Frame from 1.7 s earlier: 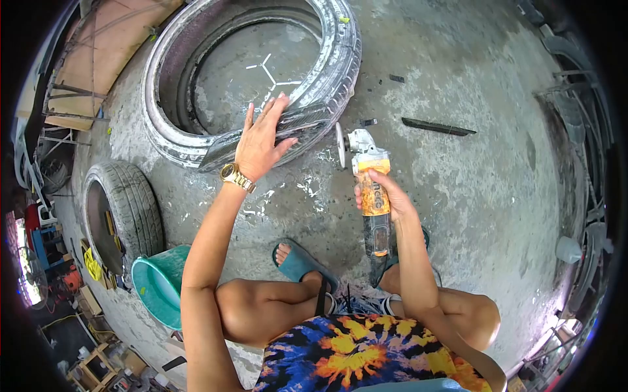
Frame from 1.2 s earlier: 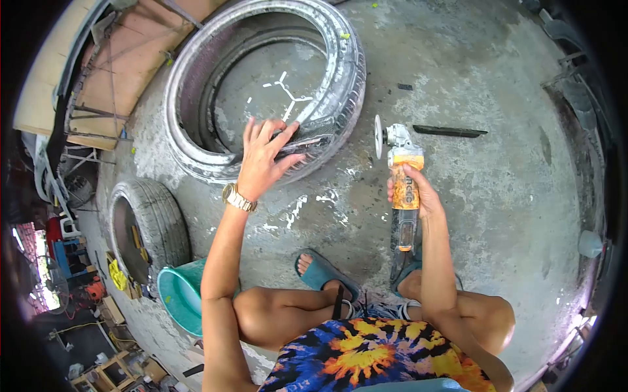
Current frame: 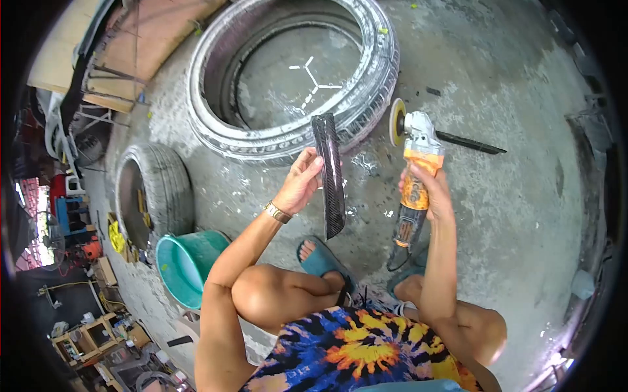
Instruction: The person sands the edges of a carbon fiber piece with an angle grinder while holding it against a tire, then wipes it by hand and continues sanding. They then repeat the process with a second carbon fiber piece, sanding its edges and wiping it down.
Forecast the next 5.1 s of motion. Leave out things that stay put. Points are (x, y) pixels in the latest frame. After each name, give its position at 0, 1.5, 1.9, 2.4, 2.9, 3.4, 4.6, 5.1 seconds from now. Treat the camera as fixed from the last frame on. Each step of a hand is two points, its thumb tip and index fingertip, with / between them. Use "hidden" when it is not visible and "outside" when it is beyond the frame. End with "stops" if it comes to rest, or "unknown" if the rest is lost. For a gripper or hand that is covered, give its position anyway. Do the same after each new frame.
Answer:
orange angle grinder with yellow sanding disc: (419, 176) (370, 149) (369, 151) (368, 154) (362, 158) (368, 155) (365, 160) (372, 156)
long black carbon fiber trim piece: (330, 174) (340, 175) (344, 177) stops
left hand: (321, 159)/(328, 151) (337, 165)/(335, 162) (338, 167)/(334, 164) (339, 167)/(334, 164) (339, 167)/(334, 166) (341, 167)/(335, 165) (342, 166)/(335, 164) (336, 166)/(333, 163)
right hand: (414, 164)/(410, 159) (346, 155)/(373, 143) unknown

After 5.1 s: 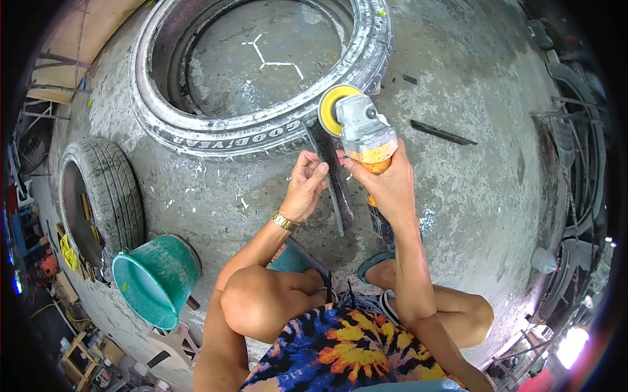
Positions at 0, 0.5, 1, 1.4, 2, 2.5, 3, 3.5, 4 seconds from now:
orange angle grinder with yellow sanding disc: (375, 157) (368, 159) (371, 156) (396, 152) (412, 182) (408, 178) (396, 184) (382, 181) (374, 180)
long black carbon fiber trim piece: (334, 176) (335, 179) (331, 175) (326, 177) (283, 147) (274, 81) (279, 77) stops
left hand: (324, 164)/(318, 160) (325, 165)/(317, 161) (321, 165)/(315, 160) (313, 161)/(321, 152) (247, 119)/(273, 98) (232, 46)/(252, 36) (244, 39)/(264, 38) (246, 39)/(255, 42) (244, 43)/(252, 44)
right hand: (350, 158)/(379, 147) (342, 164)/(373, 152) (348, 162)/(375, 145) (373, 151)/(394, 136) (399, 176)/(407, 164) (397, 169)/(403, 155) (377, 189)/(398, 174) (362, 189)/(392, 177) (355, 187)/(386, 174)

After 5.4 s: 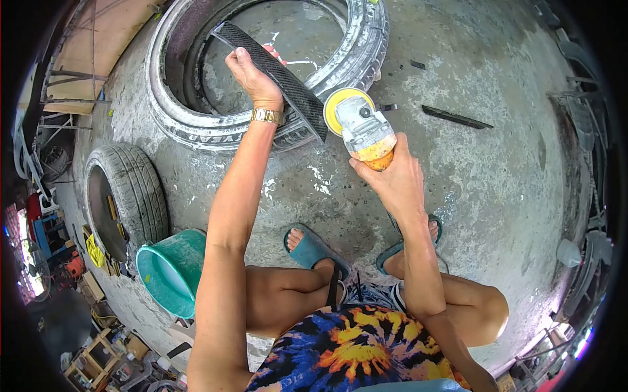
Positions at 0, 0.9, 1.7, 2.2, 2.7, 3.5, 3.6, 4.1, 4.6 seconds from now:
orange angle grinder with yellow sanding disc: (376, 152) (367, 150) (361, 145) (358, 136) (382, 148) (383, 176) (381, 177) (387, 163) (383, 160)
right hand: (356, 160)/(387, 148) (347, 157)/(378, 144) (340, 151)/(371, 138) (337, 143)/(370, 130) (361, 152)/(390, 142) (365, 181)/(391, 165) (363, 181)/(390, 166) (368, 167)/(395, 152) (368, 168)/(396, 154)

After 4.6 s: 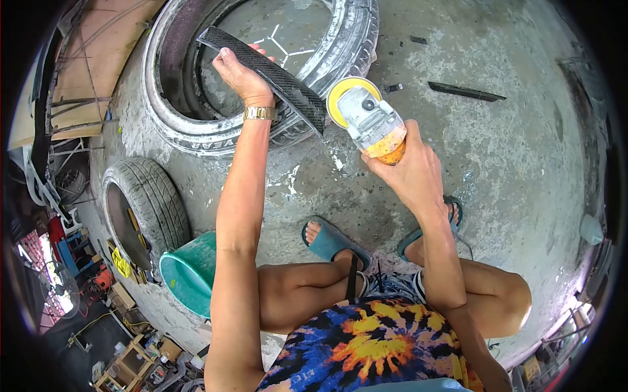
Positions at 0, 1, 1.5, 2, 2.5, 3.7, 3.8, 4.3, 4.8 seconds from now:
orange angle grinder with yellow sanding disc: (386, 146) (385, 156) (399, 144) (425, 131) (434, 125) (435, 146) (435, 144) (431, 149) (426, 149)
long black carbon fiber trim piece: (269, 74) (270, 74) (267, 73) (272, 78) (262, 71) (244, 90) (248, 99) (263, 122) (302, 140)
left hand: (221, 49)/(233, 48) (223, 47)/(233, 48) (218, 54)/(240, 52) (227, 60)/(243, 61) (224, 56)/(232, 56) (187, 95)/(192, 82) (192, 112)/(197, 97) (212, 150)/(213, 130) (267, 172)/(277, 147)
right hand: (370, 157)/(399, 138) (370, 166)/(398, 146) (378, 153)/(395, 139) (412, 125)/(422, 108) (422, 113)/(423, 101) (427, 130)/(426, 122) (427, 131)/(426, 124) (422, 132)/(422, 127) (418, 133)/(418, 128)

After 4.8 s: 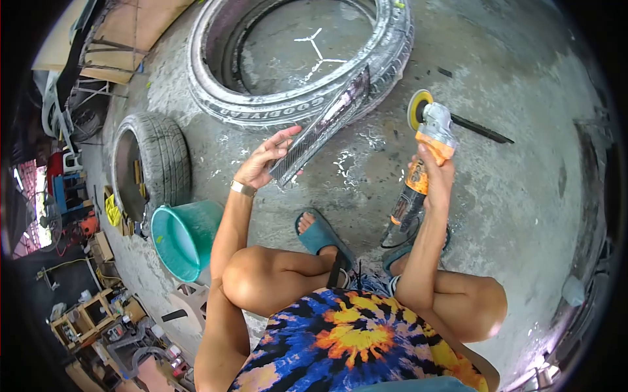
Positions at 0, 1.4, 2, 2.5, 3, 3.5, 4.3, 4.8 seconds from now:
orange angle grinder with yellow sanding disc: (427, 162) (428, 157) (400, 168) (399, 166) (389, 161) (387, 164) (386, 160) (381, 155)
long black carbon fiber trim piece: (322, 127) (314, 95) (318, 107) (318, 104) (316, 100) stops
left hand: (285, 146)/(298, 129) (311, 114)/(316, 112) (322, 132)/(316, 134) (324, 129)/(319, 130) (325, 125)/(319, 131) stops
right hand: (422, 145)/(424, 143) (412, 155)/(419, 143) (380, 174)/(405, 162) (377, 171)/(407, 160) (371, 165)/(400, 154) (369, 170)/(400, 158) (368, 166)/(397, 155) (363, 161)/(393, 148)

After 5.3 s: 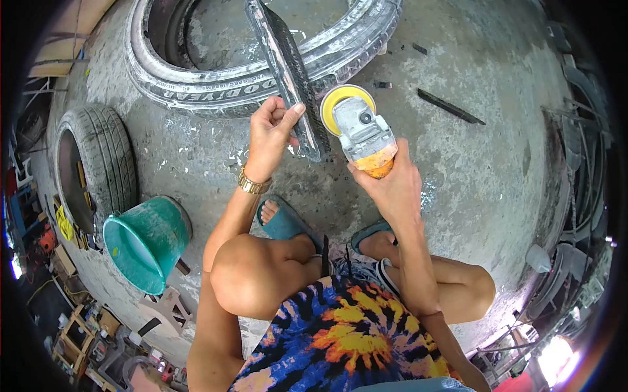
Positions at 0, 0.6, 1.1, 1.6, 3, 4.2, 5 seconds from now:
orange angle grinder with yellow sanding disc: (374, 159) (373, 163) (375, 173) (384, 181) (380, 157) (350, 85) (356, 104)
right hand: (355, 166)/(388, 153) (354, 169)/(387, 153) (357, 179)/(389, 163) (367, 187)/(397, 172) (364, 164)/(395, 149) (335, 98)/(371, 82) (340, 113)/(375, 96)

